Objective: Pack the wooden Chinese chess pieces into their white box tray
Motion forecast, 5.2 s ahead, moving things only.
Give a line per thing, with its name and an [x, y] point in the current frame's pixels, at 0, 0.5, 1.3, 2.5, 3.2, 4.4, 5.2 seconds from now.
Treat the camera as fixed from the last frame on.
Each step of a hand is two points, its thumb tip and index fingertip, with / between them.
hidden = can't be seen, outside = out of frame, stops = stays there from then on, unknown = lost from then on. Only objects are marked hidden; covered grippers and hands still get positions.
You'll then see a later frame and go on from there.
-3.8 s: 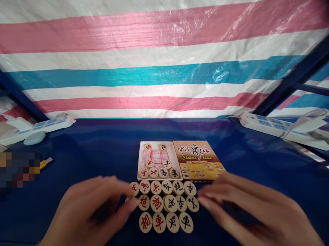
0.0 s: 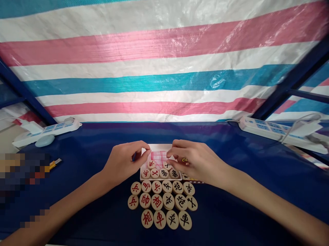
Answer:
left hand: [145, 152]/[148, 153] [148, 161]/[152, 156] [147, 160]/[149, 162] [151, 162]/[154, 157] [152, 166]/[154, 157] [153, 164]/[155, 158] [153, 169]/[157, 159]
right hand: [172, 160]/[171, 160] [173, 168]/[168, 164] [171, 165]/[170, 164] [171, 166]/[166, 162] [171, 166]/[166, 161] [171, 167]/[165, 162] [173, 174]/[167, 158]

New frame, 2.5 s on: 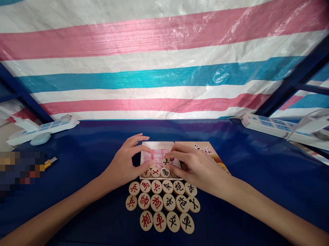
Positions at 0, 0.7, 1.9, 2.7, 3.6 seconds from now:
wooden chess piece, red 車: [152, 163] [151, 163] [154, 159] [155, 162] [155, 170]
wooden chess piece, black 士: [166, 162] [166, 161] [166, 161] [168, 162] [167, 169]
left hand: [150, 160]/[153, 155] [151, 164]/[153, 156] [153, 163]/[154, 157] [152, 168]/[156, 157] [157, 179]/[157, 164]
right hand: [171, 165]/[166, 160] [171, 165]/[166, 159] [171, 165]/[165, 160] [174, 173]/[167, 157] [172, 179]/[169, 163]

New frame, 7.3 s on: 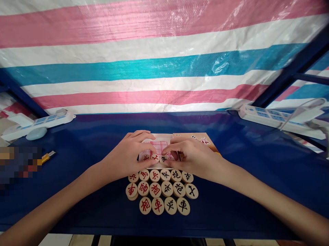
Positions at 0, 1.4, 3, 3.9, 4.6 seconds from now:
wooden chess piece, red 士: [155, 159] [156, 153] [153, 215] [158, 208] [158, 208]
wooden chess piece, black 象: [164, 159] [168, 153] hidden [171, 206] [171, 206]
left hand: [155, 161]/[155, 158] [155, 159]/[157, 148] [148, 218]/[151, 207] [133, 208]/[137, 200] [148, 156]/[146, 156]
right hand: [166, 162]/[164, 158] [170, 163]/[167, 148] unknown

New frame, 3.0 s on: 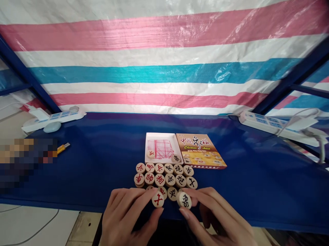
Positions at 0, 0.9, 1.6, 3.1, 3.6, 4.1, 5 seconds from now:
wooden chess piece, red 兵: [151, 154] [151, 154] [149, 152] [154, 180] [149, 199] [151, 195] [151, 194]
wooden chess piece, black 象: [177, 159] [177, 159] [176, 157] [197, 181] [192, 190] [187, 198] [186, 195]
left hand: [154, 201]/[158, 191] [142, 192]/[147, 184] [154, 152]/[151, 152] [148, 183]/[153, 172] [142, 199]/[147, 189] [144, 200]/[150, 190] [146, 200]/[151, 190]

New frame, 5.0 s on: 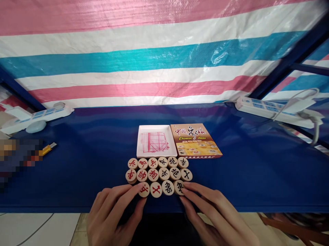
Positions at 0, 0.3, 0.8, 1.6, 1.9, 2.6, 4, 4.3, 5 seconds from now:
folded white chessboard sheet with red lines: [155, 142] [155, 142] [155, 142] [155, 142] [155, 142] [156, 142] [156, 134] stops
left hand: [139, 196]/[143, 186] [113, 195]/[116, 185] [144, 124]/[148, 120] [143, 129]/[147, 126] [143, 128]/[146, 124] [143, 129]/[147, 124] [140, 133]/[139, 141] [141, 133]/[140, 139] [140, 132]/[147, 138]
right hand: [190, 202]/[185, 194] [214, 197]/[205, 189] [164, 129]/[161, 128] [167, 128]/[164, 116] [166, 127]/[163, 121] [163, 136]/[162, 138] [170, 135]/[176, 140] [170, 134]/[174, 138] [170, 135]/[169, 135]

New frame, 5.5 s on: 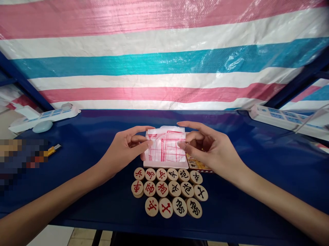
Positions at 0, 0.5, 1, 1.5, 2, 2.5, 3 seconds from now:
left hand: [153, 143]/[154, 132] [153, 140]/[150, 149] [150, 136]/[157, 144] [153, 142]/[151, 120] [152, 141]/[153, 134] [152, 143]/[154, 135] [147, 140]/[152, 129]
right hand: [181, 146]/[180, 126] [183, 148]/[186, 149] [192, 134]/[184, 141] [184, 146]/[185, 144] [182, 147]/[183, 145] [184, 144]/[181, 147] [182, 146]/[175, 142]

